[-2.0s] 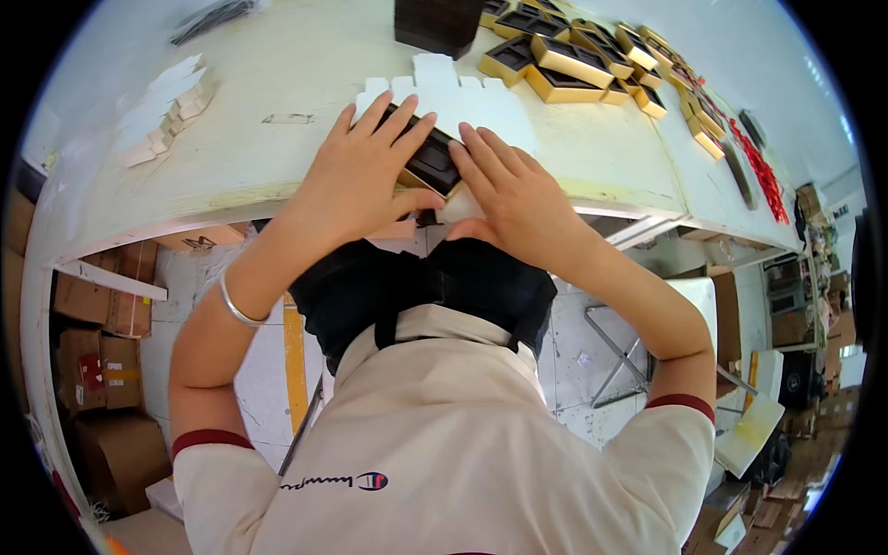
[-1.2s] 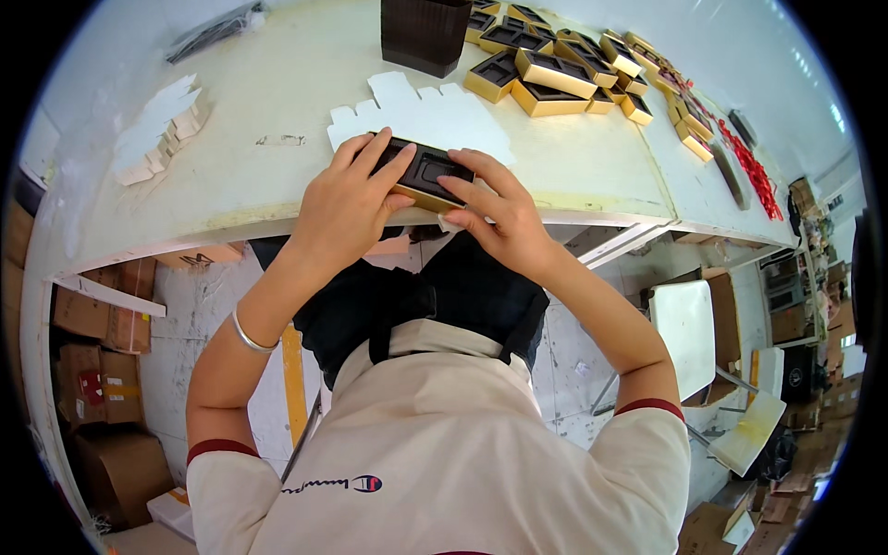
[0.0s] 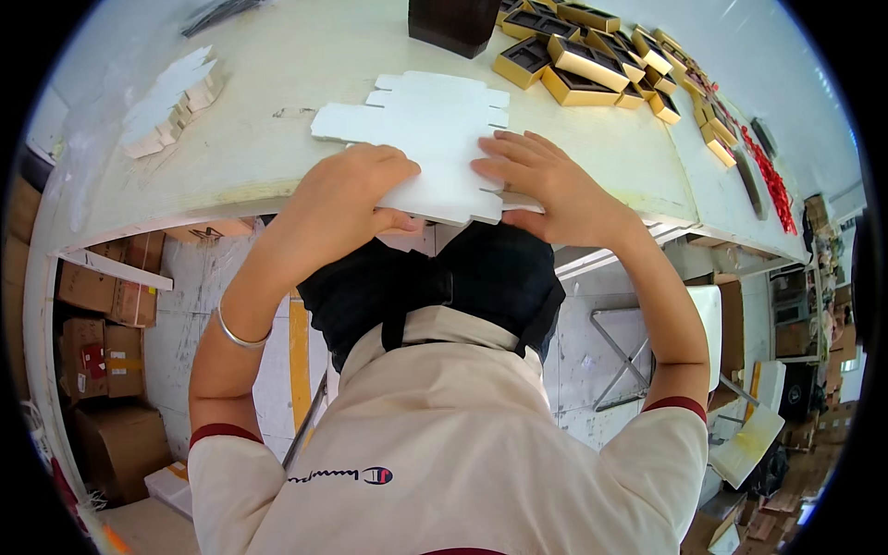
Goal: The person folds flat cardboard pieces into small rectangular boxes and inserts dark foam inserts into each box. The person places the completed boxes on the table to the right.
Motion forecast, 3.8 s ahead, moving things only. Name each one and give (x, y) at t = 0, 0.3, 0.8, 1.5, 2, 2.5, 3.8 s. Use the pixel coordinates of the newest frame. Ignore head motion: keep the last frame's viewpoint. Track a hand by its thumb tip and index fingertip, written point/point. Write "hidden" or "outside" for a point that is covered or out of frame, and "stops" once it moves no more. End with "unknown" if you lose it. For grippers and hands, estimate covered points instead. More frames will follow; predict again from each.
gold and white folding cardboard box: (430, 150) (435, 156) (436, 149) (425, 143) (445, 79) (409, 160) (399, 150)
left hand: (406, 223)/(409, 172) (425, 240)/(419, 193) (420, 158)/(413, 152) (421, 165)/(411, 158) (419, 95)/(403, 79) (414, 123)/(402, 121) (375, 95)/(368, 81)
right hand: (509, 219)/(482, 164) (481, 226)/(478, 169) (469, 148)/(470, 140) (465, 163)/(453, 152) (450, 63)/(462, 70) (509, 201)/(495, 175) (447, 154)/(448, 152)

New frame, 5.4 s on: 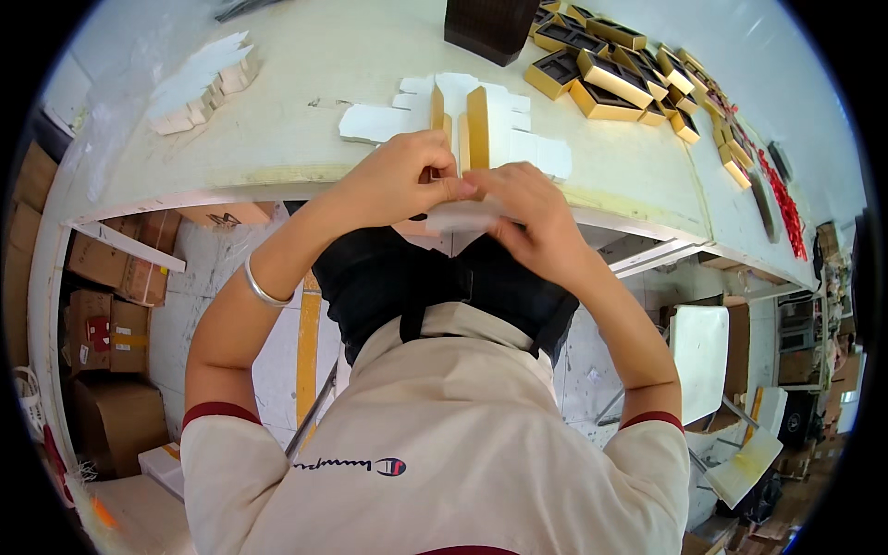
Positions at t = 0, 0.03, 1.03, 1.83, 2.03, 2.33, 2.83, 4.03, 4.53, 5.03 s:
gold and white folding cardboard box: (459, 146) (460, 140) (451, 133) (450, 157) (447, 159) (442, 146) (442, 139) (445, 135) (443, 149) (446, 140)
left hand: (461, 183)/(446, 179) (459, 176)/(446, 176) (459, 185)/(444, 178) (413, 208)/(416, 186) (420, 203)/(413, 185) (452, 194)/(434, 183) (456, 167)/(445, 167) (439, 182)/(431, 175) (459, 201)/(427, 186) (421, 179)/(408, 123)
right hand: (480, 226)/(466, 168) (478, 211)/(472, 153) (472, 192)/(463, 177) (518, 195)/(489, 163) (486, 203)/(479, 183) (460, 189)/(468, 179) (478, 217)/(471, 183) (454, 102)/(445, 80) (433, 111)/(434, 104) (508, 2)/outside

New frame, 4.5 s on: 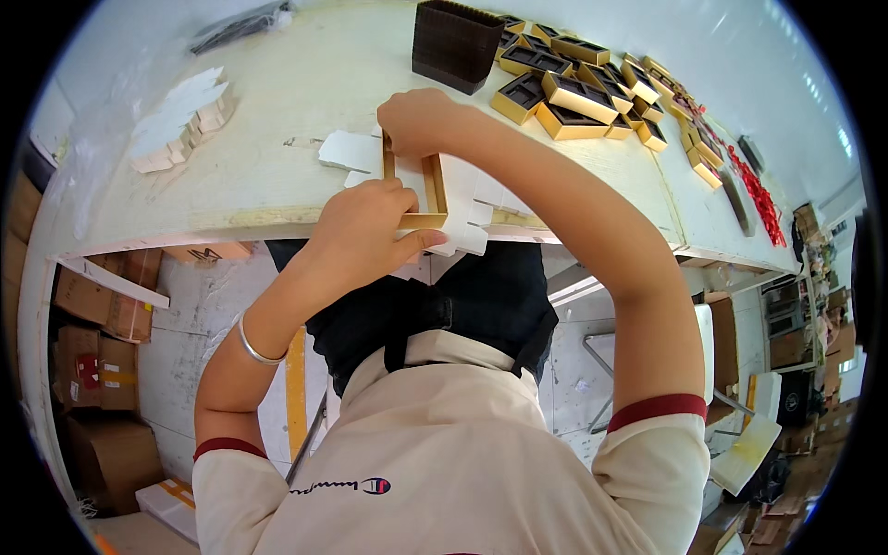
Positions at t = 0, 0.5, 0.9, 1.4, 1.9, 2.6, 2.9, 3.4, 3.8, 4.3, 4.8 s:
gold and white folding cardboard box: (415, 183) (413, 177) (412, 184) (419, 197) (444, 211) (440, 213) (437, 217) (445, 216) (438, 211) (442, 204) (482, 133)
dark brown tray insert: hidden (456, 17) (468, 3) (506, 197) (445, 187) (440, 192) (439, 195) (445, 197) (441, 196) (442, 189) (486, 116)
left hand: (433, 235)/(401, 222) (395, 215)/(379, 162) (389, 221)/(373, 158) (400, 229)/(407, 155) (396, 228)/(409, 161) (444, 223)/(432, 153) (438, 221)/(439, 147) (432, 225)/(442, 160) (437, 226)/(443, 160) (435, 218)/(450, 169) (405, 183)/(394, 117)
right hand: (403, 145)/(404, 138) (472, 30)/(483, 24) (482, 10)/(496, 12) (515, 164)/(544, 174) (464, 166)/(474, 143) (495, 206)/(474, 185) (493, 198)/(481, 189) (467, 206)/(466, 189) (473, 231)/(470, 211) (465, 242)/(470, 216) (528, 152)/(530, 137)

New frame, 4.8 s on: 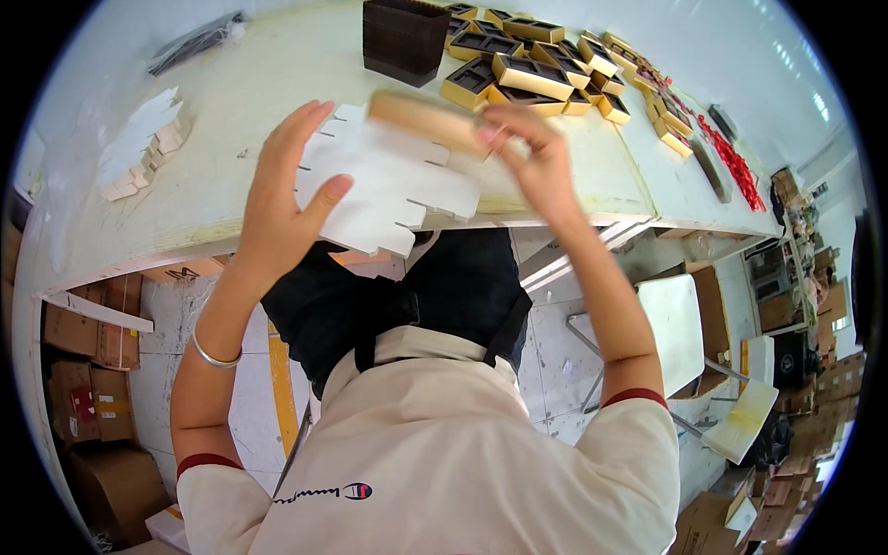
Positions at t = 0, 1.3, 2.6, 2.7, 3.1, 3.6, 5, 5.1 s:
gold and white folding cardboard box: (427, 122) (563, 61) stops
gold and white folding cardboard box: (382, 178) (387, 169) (369, 154) (370, 151) (388, 122) (369, 194) (339, 197) (333, 186)
dark brown tray insert: (430, 104) (566, 54) stops
stack of flat white cardboard blanks: (382, 180) (387, 176) (360, 170) stops
left hand: (352, 181)/(336, 116) (358, 237)/(354, 194) (358, 153)/(349, 149) (361, 143)/(350, 127) (351, 121)/(352, 100) (380, 177)/(383, 151) (324, 166)/(339, 146) (314, 161)/(340, 134)
right hand: (479, 136)/(481, 122) (440, 228)/(429, 183) (389, 153)/(402, 154) (390, 148)/(401, 149) (364, 221)/(344, 176) (396, 210)/(404, 193) (383, 234)/(380, 218) (399, 213)/(391, 197)

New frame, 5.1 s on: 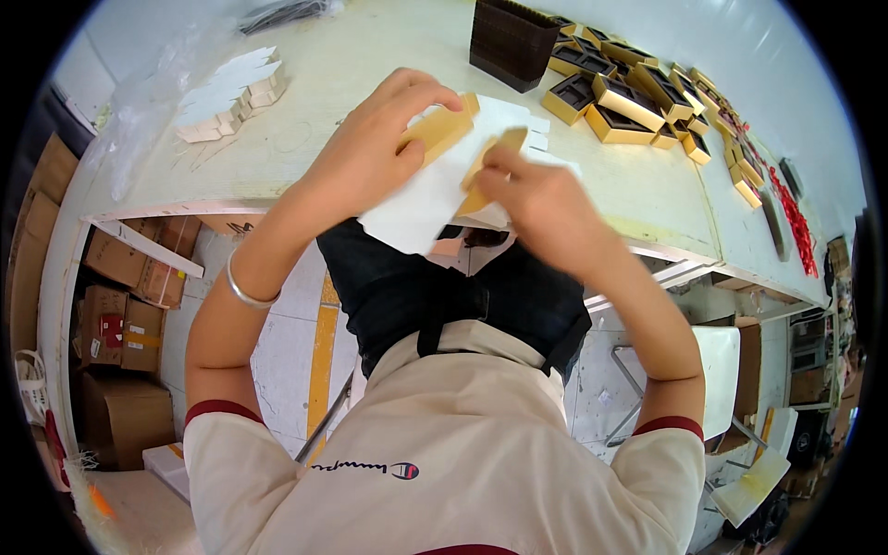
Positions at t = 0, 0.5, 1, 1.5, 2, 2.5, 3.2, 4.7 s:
gold and white folding cardboard box: (447, 169) (470, 179) (471, 181) (473, 162) (467, 157) (489, 134) (472, 182) (474, 161)
left hand: (419, 143)/(450, 122) (442, 225)/(464, 188) (476, 212)/(461, 194) (468, 168)/(477, 168) (479, 204)/(469, 192) (437, 144)/(443, 117) (466, 223)/(460, 200) (474, 211)/(458, 202)
right hand: (495, 209)/(491, 193) (491, 220)/(495, 205) (498, 223)/(480, 179) (490, 187)/(498, 154) (487, 208)/(486, 196) (534, 172)/(542, 167) (494, 220)/(500, 205) (497, 154)/(486, 140)

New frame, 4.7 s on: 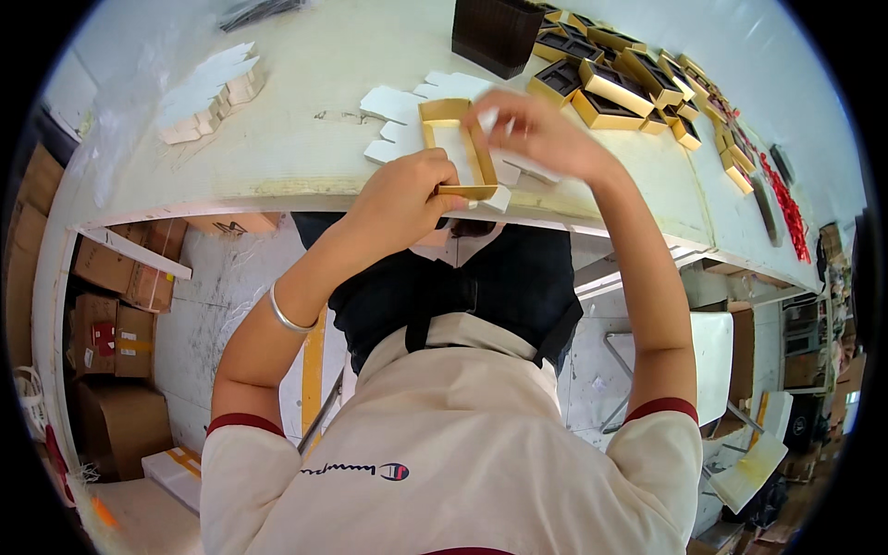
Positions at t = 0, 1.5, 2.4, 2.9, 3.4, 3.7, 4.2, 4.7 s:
gold and white folding cardboard box: (457, 150) (471, 159) (482, 168) (497, 190) (477, 188) (474, 182) (473, 175) (478, 164)
dark brown tray insert: hidden outside (583, 149) (522, 161) (481, 166) (478, 162) (474, 161) (481, 150)
left hand: (458, 201)/(441, 192) (450, 199)/(443, 119) (453, 200)/(462, 111) (467, 211)/(487, 135) (457, 198)/(470, 129) (459, 201)/(470, 127) (450, 190)/(462, 123) (467, 183)/(459, 103)
right hand: (481, 142)/(468, 128) (516, 17)/(524, 14) (581, 79)/(596, 96) (520, 117)/(544, 146) (533, 184)/(521, 164) (544, 182)/(517, 161) (512, 205)/(501, 161) (516, 205)/(502, 166)

